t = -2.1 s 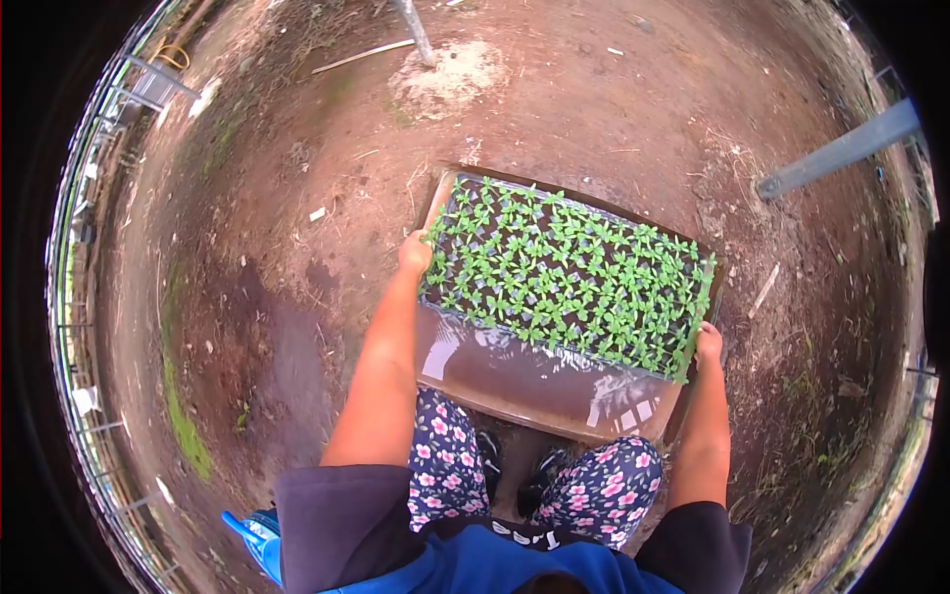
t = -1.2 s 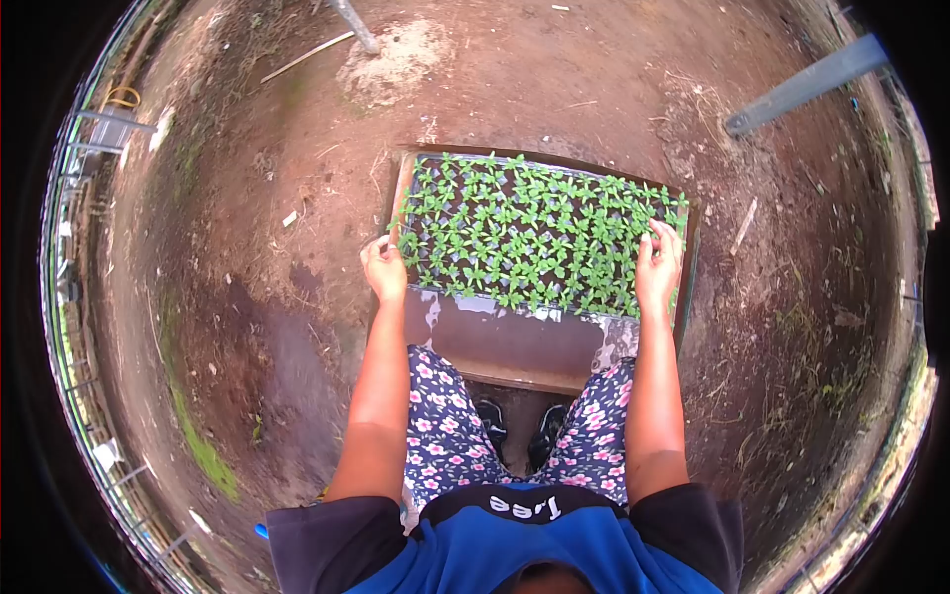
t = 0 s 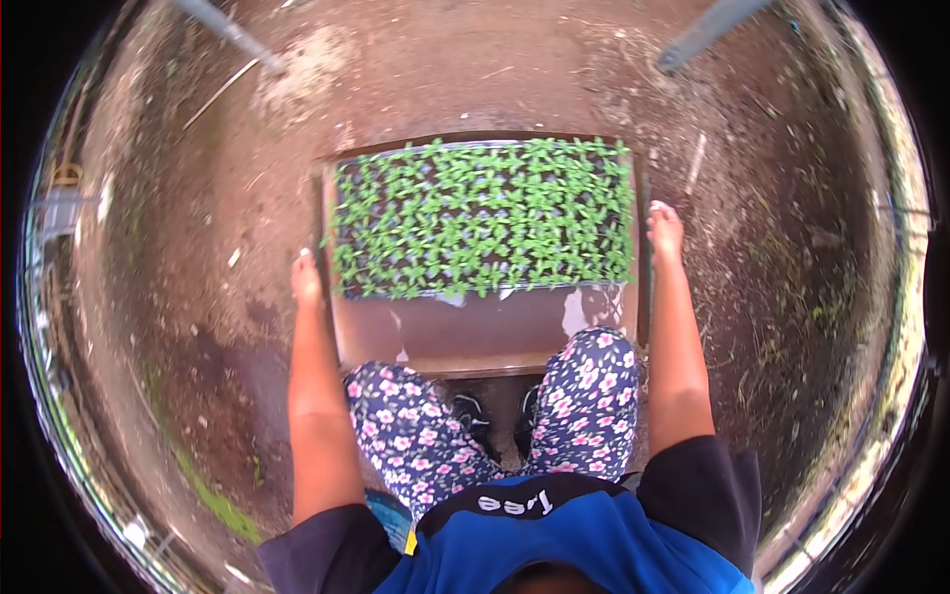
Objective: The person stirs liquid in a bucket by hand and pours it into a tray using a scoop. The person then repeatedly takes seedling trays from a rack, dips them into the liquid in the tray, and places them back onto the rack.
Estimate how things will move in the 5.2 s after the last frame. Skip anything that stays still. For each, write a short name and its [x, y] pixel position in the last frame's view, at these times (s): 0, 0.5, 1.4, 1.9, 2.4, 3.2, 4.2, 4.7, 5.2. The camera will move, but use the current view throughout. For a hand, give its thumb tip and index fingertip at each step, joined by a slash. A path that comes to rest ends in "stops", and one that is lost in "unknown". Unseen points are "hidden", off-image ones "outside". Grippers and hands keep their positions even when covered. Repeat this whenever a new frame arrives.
black seedling tray with green plants: [482, 217] [485, 214] [467, 158] [480, 103] outside hidden outside outside outside
left hand: [307, 251]/[311, 255] [316, 232]/[329, 246] [204, 213]/[194, 230] [154, 264]/[157, 277] outside unknown
right hand: [651, 208]/[650, 201] [629, 229]/[629, 220] [751, 138]/[746, 141] [729, 10]/[757, 9] outside unknown

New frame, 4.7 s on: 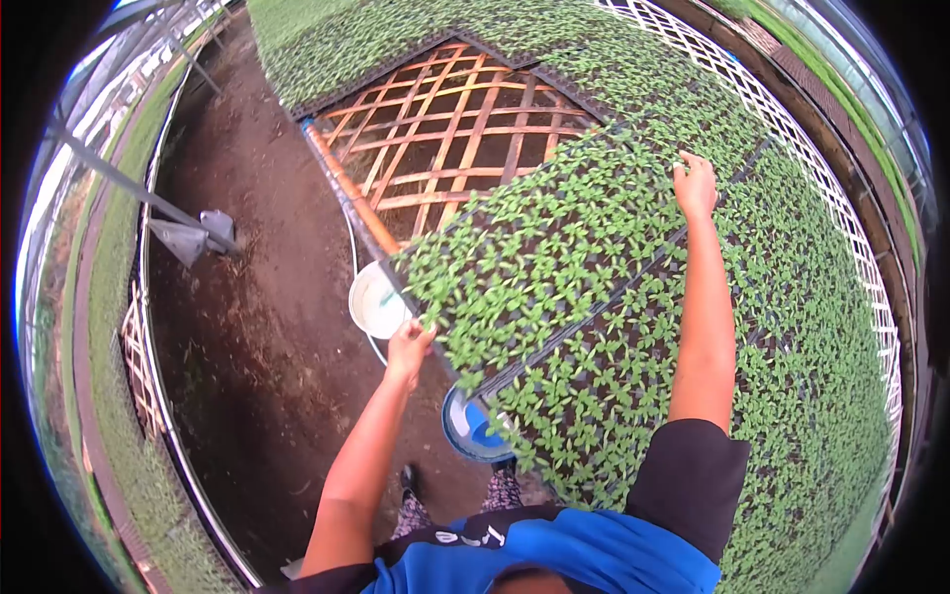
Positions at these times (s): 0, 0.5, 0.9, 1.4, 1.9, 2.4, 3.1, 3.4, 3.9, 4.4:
black seedling tray with green plants: [534, 252] [546, 224] stops
black seedling tray with green plants: [542, 33] [542, 33] [542, 33] [542, 33] [542, 33] [542, 33] [542, 33] [542, 33] [519, 13] outside
left hand: [434, 329]/[427, 335] [334, 450]/[340, 444] [255, 503]/[259, 503] [245, 431]/[248, 433] [219, 304]/[220, 308] [243, 167]/[246, 167] [289, 170]/[293, 172] [293, 172]/[294, 174] [320, 149]/[318, 153] [290, 147]/[287, 153]
right hand: [676, 167]/[682, 155] [354, 419]/[357, 403] [288, 410]/[295, 400] [418, 361]/[427, 365] [295, 248]/[304, 246] [244, 318]/[258, 328] [207, 349]/[221, 363] [339, 90]/[352, 93] [487, 42]/[485, 48] outside/[473, 4]

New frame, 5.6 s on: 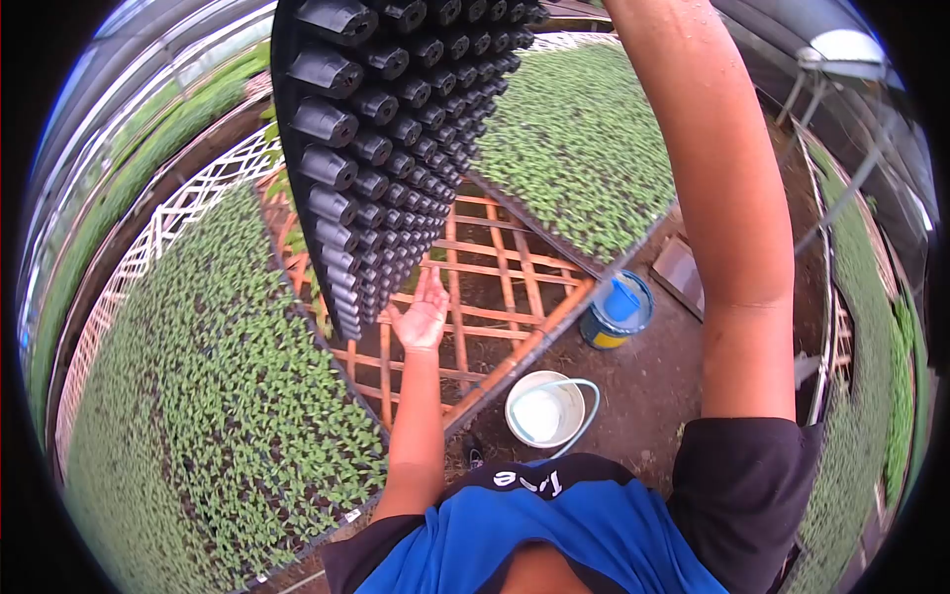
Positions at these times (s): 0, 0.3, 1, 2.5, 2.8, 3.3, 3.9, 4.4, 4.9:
black seedling tray with green plants: [606, 267] [742, 321] [761, 347] [721, 268] [709, 276] stops

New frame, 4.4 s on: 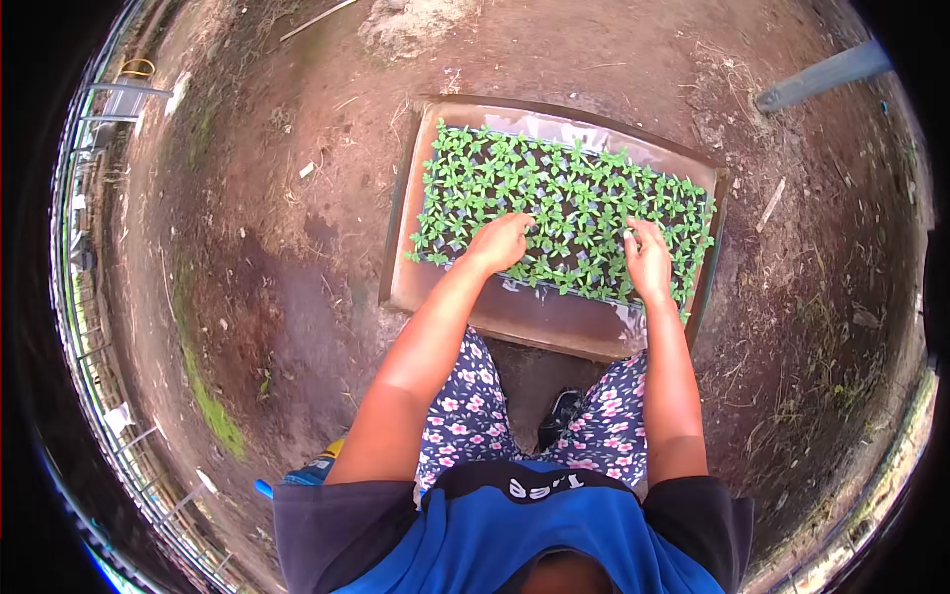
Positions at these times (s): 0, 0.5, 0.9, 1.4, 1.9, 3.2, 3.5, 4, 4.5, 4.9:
left hand: [519, 236]/[528, 221] [514, 237]/[522, 222] [501, 242]/[508, 230] [495, 240]/[502, 225] [501, 239]/[506, 225] [499, 240]/[504, 226] [391, 182]/[388, 175] [415, 195]/[417, 195] [456, 188]/[443, 191] [56, 239]/[65, 250]
right hand: [631, 238]/[632, 223] [630, 236]/[631, 224] [629, 233]/[630, 220] [626, 233]/[627, 220] [627, 233]/[628, 222] [624, 234]/[625, 223] [728, 252]/[726, 249] [696, 261]/[697, 258] [696, 221]/[694, 221] unknown

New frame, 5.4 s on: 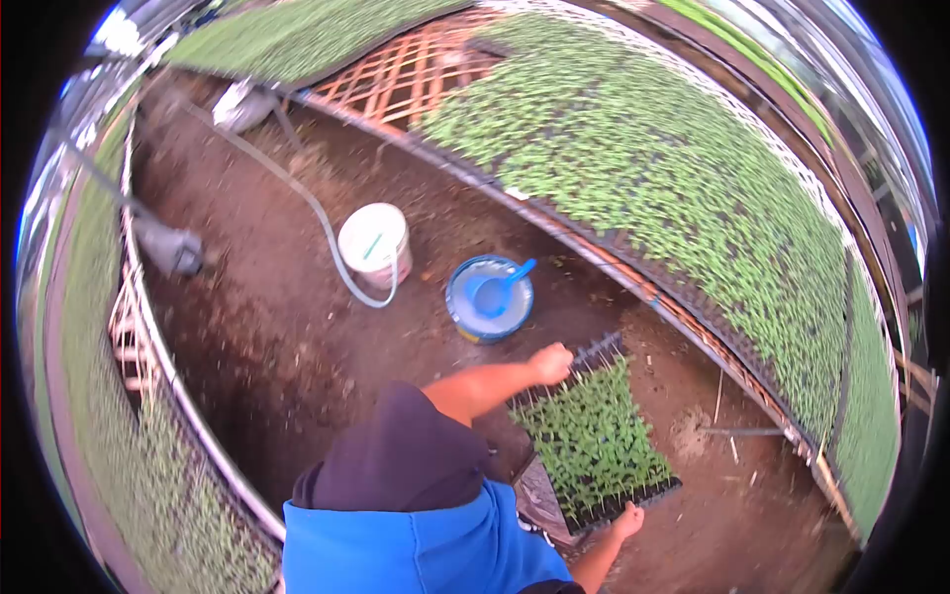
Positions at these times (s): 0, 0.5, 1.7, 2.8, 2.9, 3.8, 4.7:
black seedling tray with green plants: [594, 441] [311, 289] [230, 97] [331, 31] [352, 30] [414, 60] [385, 50]
left hand: [565, 372]/[562, 367] [267, 295]/[259, 299] [211, 117]/[205, 121] outside [416, 2]/outside [478, 52]/[485, 52] [458, 27]/[461, 24]
right hand: [629, 504]/[629, 512] [397, 273]/[405, 280] [283, 98]/[283, 102] [324, 106]/[316, 111] [332, 107]/[324, 111] [360, 111]/[358, 111] [359, 113]/[361, 118]

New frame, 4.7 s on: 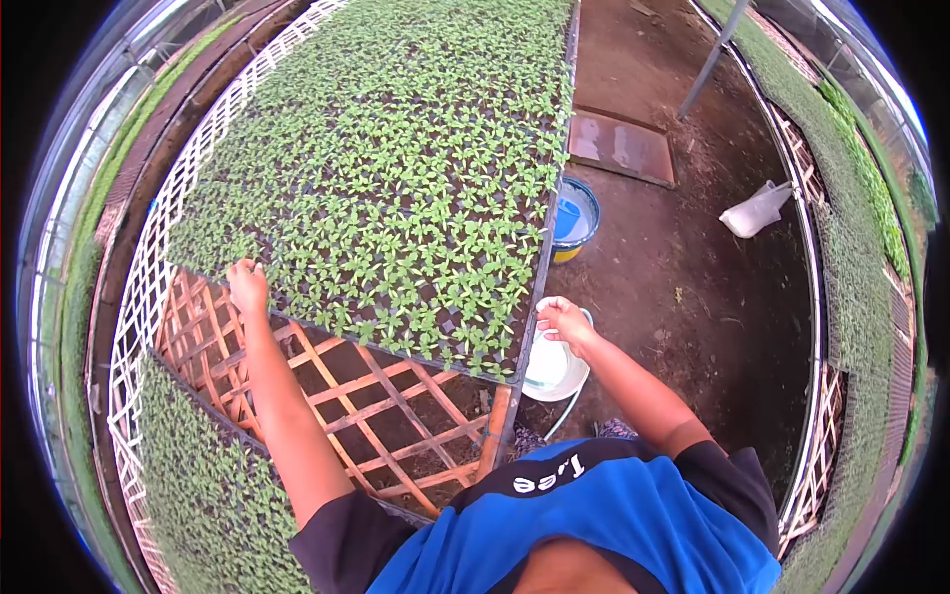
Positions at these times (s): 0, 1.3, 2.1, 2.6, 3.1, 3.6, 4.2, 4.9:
black seedling tray with green plants: [252, 497] [252, 497] [347, 551] [314, 547] [241, 551] [455, 488] [771, 360] [743, 226]
left hand: [257, 266]/[249, 265] outside outside outside outside [548, 572]/[560, 553] [730, 390]/[716, 386] [703, 213]/[698, 210]
right hand: [540, 308]/[540, 309] outside outside outside unknown

